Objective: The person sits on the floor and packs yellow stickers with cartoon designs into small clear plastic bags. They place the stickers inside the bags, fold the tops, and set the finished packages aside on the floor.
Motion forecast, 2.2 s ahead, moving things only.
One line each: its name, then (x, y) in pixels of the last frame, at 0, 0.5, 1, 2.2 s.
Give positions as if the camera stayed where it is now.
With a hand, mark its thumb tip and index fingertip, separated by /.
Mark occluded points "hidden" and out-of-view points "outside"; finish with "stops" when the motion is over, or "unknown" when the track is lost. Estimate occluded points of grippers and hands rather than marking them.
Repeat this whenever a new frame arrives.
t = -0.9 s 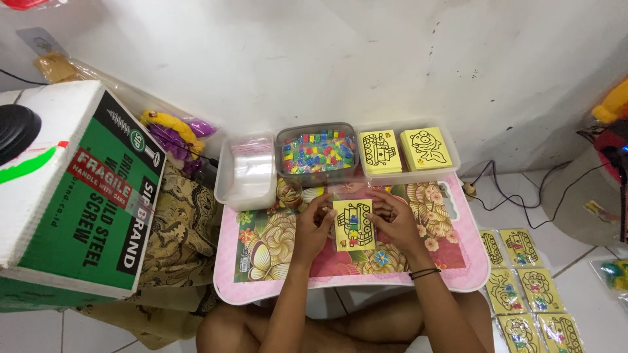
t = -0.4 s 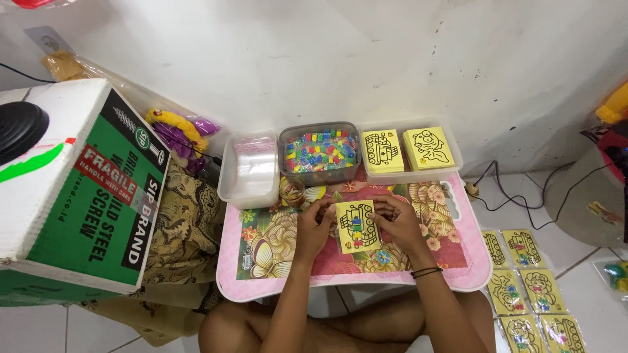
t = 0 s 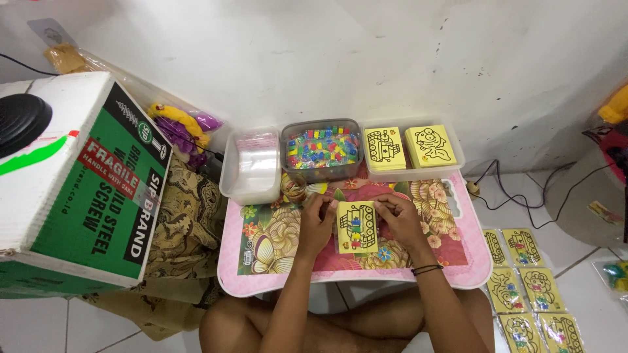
left hand: (333, 199)/(337, 202) (334, 200)/(335, 195) (330, 201)/(333, 192) (354, 212)/(353, 193)
right hand: (375, 204)/(371, 201) (374, 203)/(371, 202) (379, 197)/(372, 202) (356, 218)/(357, 195)

